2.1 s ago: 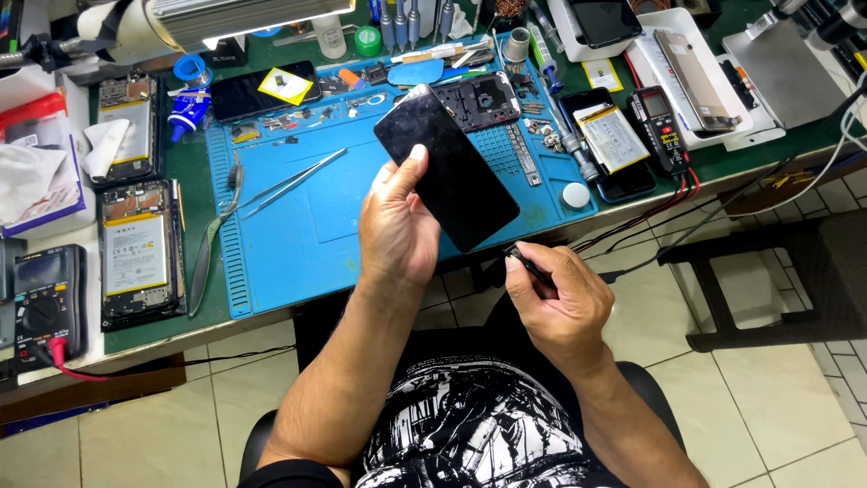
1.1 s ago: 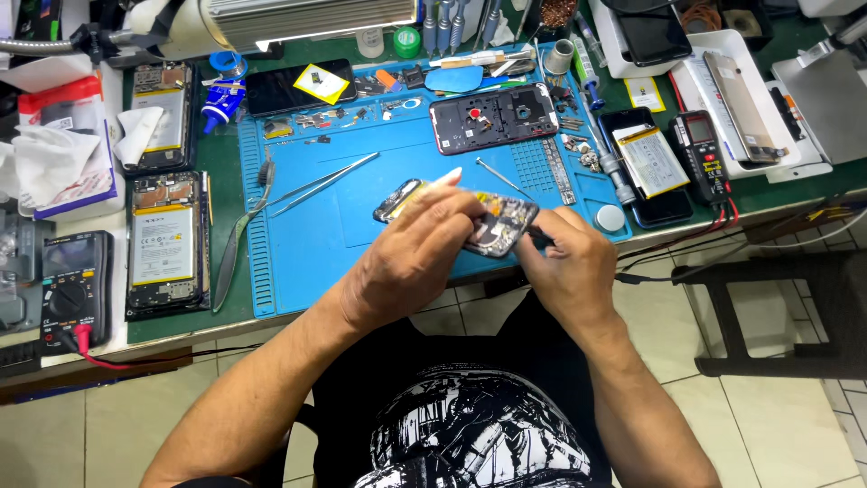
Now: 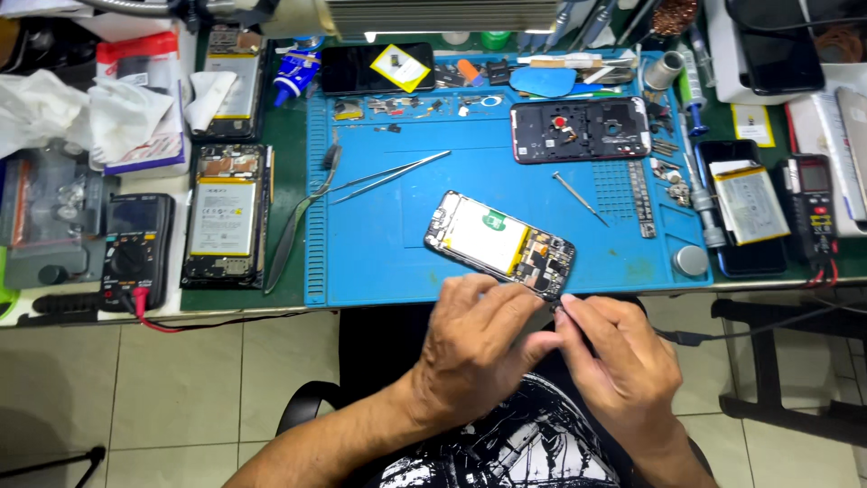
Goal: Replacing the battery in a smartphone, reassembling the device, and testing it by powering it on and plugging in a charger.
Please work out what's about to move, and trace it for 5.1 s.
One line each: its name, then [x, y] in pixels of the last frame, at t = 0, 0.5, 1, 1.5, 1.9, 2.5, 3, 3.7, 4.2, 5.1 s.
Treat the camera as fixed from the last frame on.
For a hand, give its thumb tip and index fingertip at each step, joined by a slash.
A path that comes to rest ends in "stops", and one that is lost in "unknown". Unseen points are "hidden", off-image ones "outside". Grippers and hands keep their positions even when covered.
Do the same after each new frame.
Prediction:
opened smartphone: [500, 245] [500, 245] [500, 245] [499, 242] [495, 233] [494, 215] [498, 214] [496, 221] stops
battery with green sticker: [486, 236] [486, 236] [486, 236] [486, 234] [483, 230] [480, 216] [486, 215] [486, 223] stops
small dark metal bracket: hidden hidden [425, 222] [411, 216] [417, 223] [428, 198] stops
left hand: [563, 346]/[536, 303] [501, 312]/[501, 312] [417, 223]/[420, 221] [403, 216]/[407, 214] [407, 216]/[410, 216] [421, 197]/[424, 193] [471, 244]/[452, 200] [475, 256]/[452, 206] [472, 268]/[452, 205] [467, 272]/[447, 197]
right hand: [561, 317]/[568, 301] [592, 352]/[595, 333] [672, 348]/[681, 335] [515, 292]/[550, 197] [527, 270]/[529, 171] [580, 213]/[579, 179] [595, 183]/[568, 167] [605, 173]/[570, 167] [548, 232]/[541, 202] [536, 237]/[534, 239]

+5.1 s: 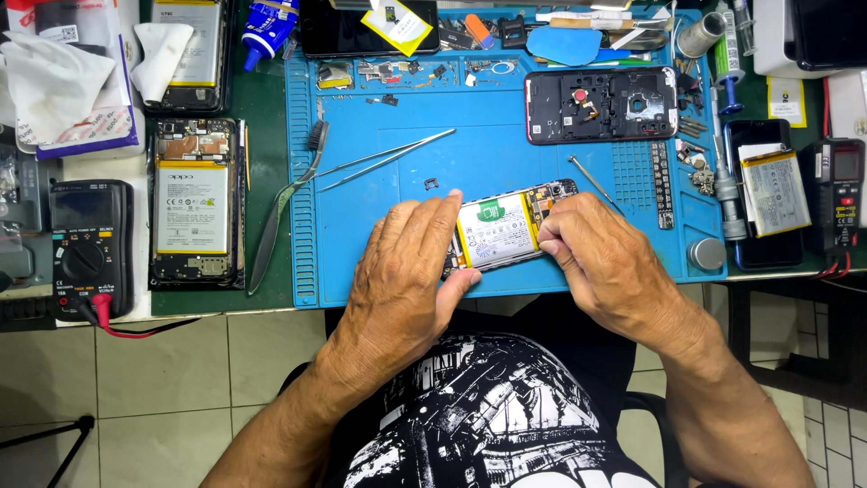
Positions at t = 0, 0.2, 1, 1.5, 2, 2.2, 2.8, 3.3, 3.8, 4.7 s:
battery with green sticker: [496, 229] [496, 232] [513, 237] [516, 219] [517, 229] [516, 231] [515, 234] [509, 200] [529, 226] [545, 321]
left hand: [475, 275]/[456, 195] [476, 277]/[456, 197] [468, 234]/[492, 216] [515, 219]/[513, 230] [491, 238]/[513, 241] [489, 245]/[518, 241] [465, 256]/[486, 239] [476, 216]/[470, 223] [510, 228]/[519, 226] [495, 358]/[532, 315]
right hand: [552, 237]/[550, 239] [551, 240]/[551, 241] [547, 265]/[541, 187] [549, 267]/[549, 167] [552, 258]/[549, 162] [551, 248]/[542, 170] [545, 256]/[542, 208] [551, 233]/[574, 168] [546, 225]/[535, 218] [559, 298]/[552, 290]

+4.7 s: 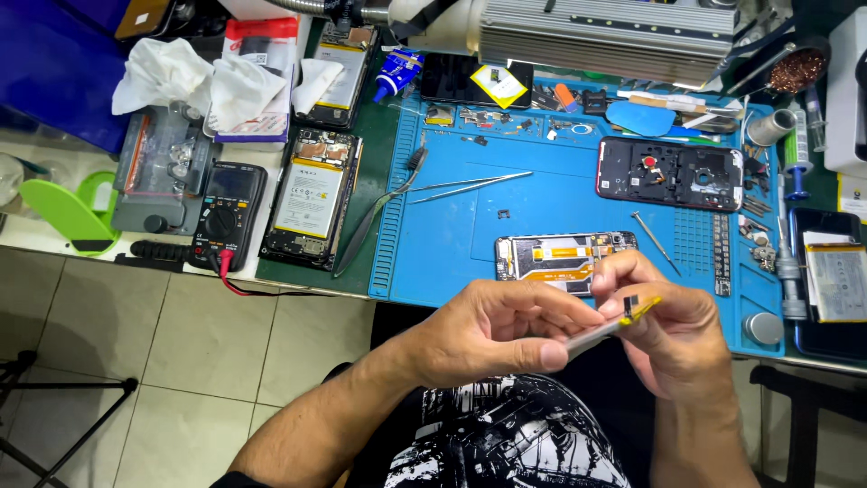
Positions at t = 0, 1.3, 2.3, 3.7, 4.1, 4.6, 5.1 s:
opened smartphone: [566, 264] [566, 264] [576, 261] stops
battery with green sticker: [607, 327] [447, 78] [456, 85] stops
white battery with yellow edges: [839, 282] [839, 282] [839, 282] [850, 267] [857, 276] [769, 269] [639, 258]
left hand: [560, 347]/[594, 321] [444, 106]/[424, 91] [531, 301]/[526, 230] [530, 295]/[527, 218] [529, 296]/[523, 225] [528, 299]/[524, 221] [611, 297]/[607, 228]
right hand: [618, 319]/[612, 311] [602, 310]/[584, 298] [645, 293]/[652, 273] [829, 277]/outside [818, 270]/outside [861, 288]/outside [664, 268]/[684, 259]

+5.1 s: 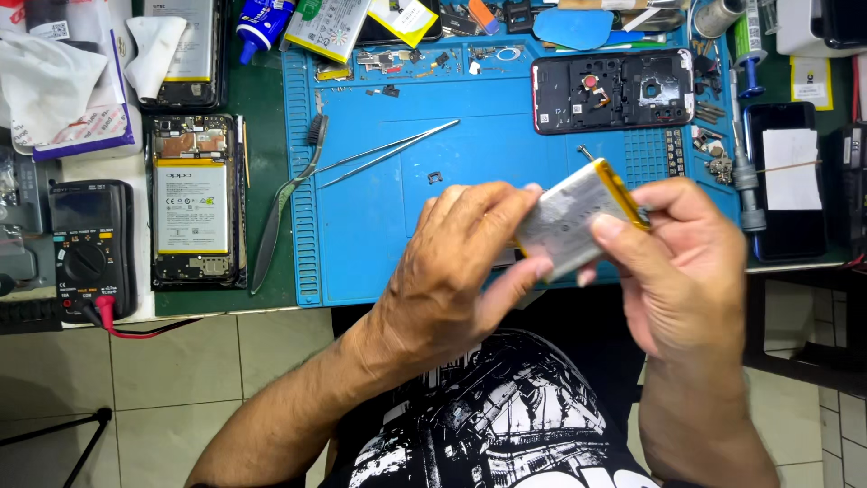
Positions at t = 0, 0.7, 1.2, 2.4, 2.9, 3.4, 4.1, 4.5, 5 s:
white battery with yellow edges: [580, 220] [505, 229] stops
left hand: [553, 271]/[537, 194] [490, 218]/[500, 208] [493, 219]/[499, 210] [496, 219]/[515, 187] [503, 277]/[511, 190] [494, 272]/[511, 194] stops
right hand: [609, 222]/[631, 206] [593, 241]/[596, 225] [577, 253]/[570, 235] [574, 261]/[558, 239] [565, 260]/[554, 238] [572, 267]/[559, 242] [576, 264]/[567, 238] [575, 264]/[563, 237] [567, 260]/[558, 237]

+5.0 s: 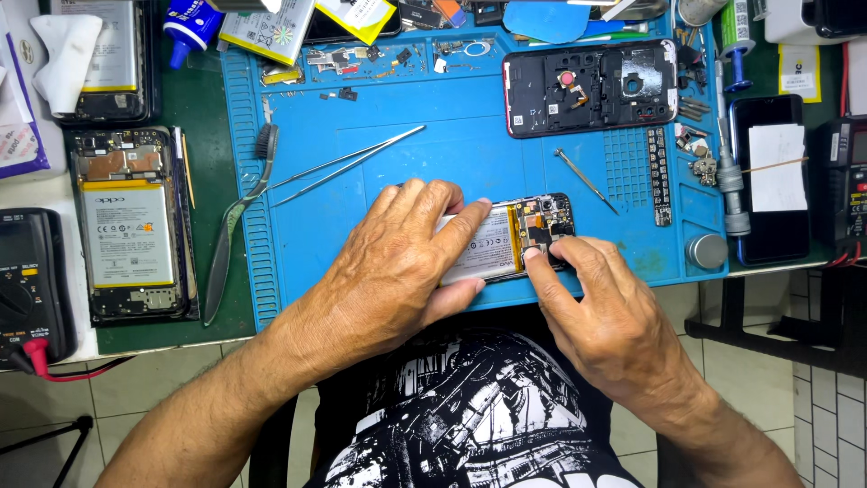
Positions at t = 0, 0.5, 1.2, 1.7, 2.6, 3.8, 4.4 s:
left hand: [474, 285]/[484, 204] [472, 287]/[482, 204] [490, 298]/[481, 205] unknown
right hand: [545, 276]/[534, 252] [549, 279]/[534, 253] [554, 276]/[532, 255] [545, 275]/[531, 253] [543, 273]/[527, 251] [570, 242]/[543, 222] [575, 241]/[543, 223]

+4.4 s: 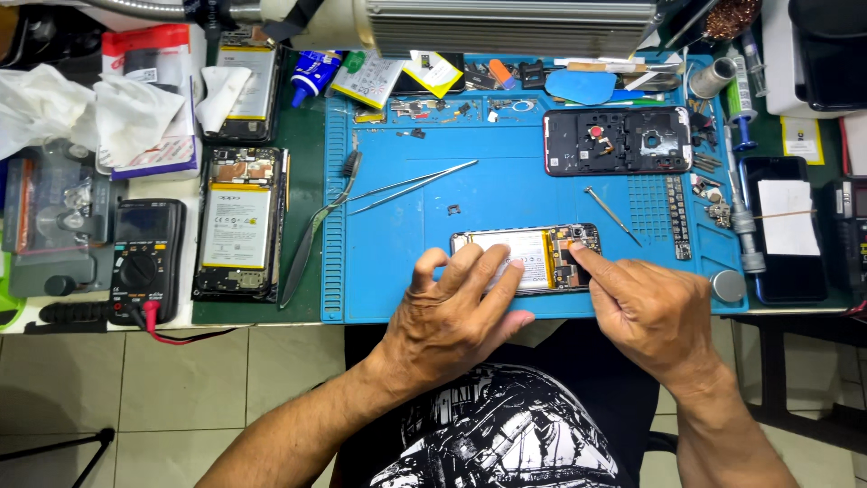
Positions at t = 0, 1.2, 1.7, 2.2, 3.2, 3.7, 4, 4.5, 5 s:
small dark metal bracket: [454, 209] [454, 209] [454, 209] [454, 209] [451, 225] [450, 233] [449, 252] [459, 258] [456, 252]
left hand: [531, 312]/[516, 265] [531, 300]/[505, 271] [529, 311]/[509, 287] [523, 303]/[501, 288] [451, 207]/[448, 198] [441, 232]/[439, 235] [446, 255]/[443, 257] [447, 256]/[449, 258] [443, 255]/[450, 260]
right hand: [603, 267]/[575, 247] [601, 255]/[578, 247] [608, 256]/[589, 247] [599, 256]/[583, 246] [600, 260]/[580, 252] [542, 274]/[534, 258] [471, 271]/[462, 259] [461, 269]/[457, 251] [464, 259]/[461, 252]

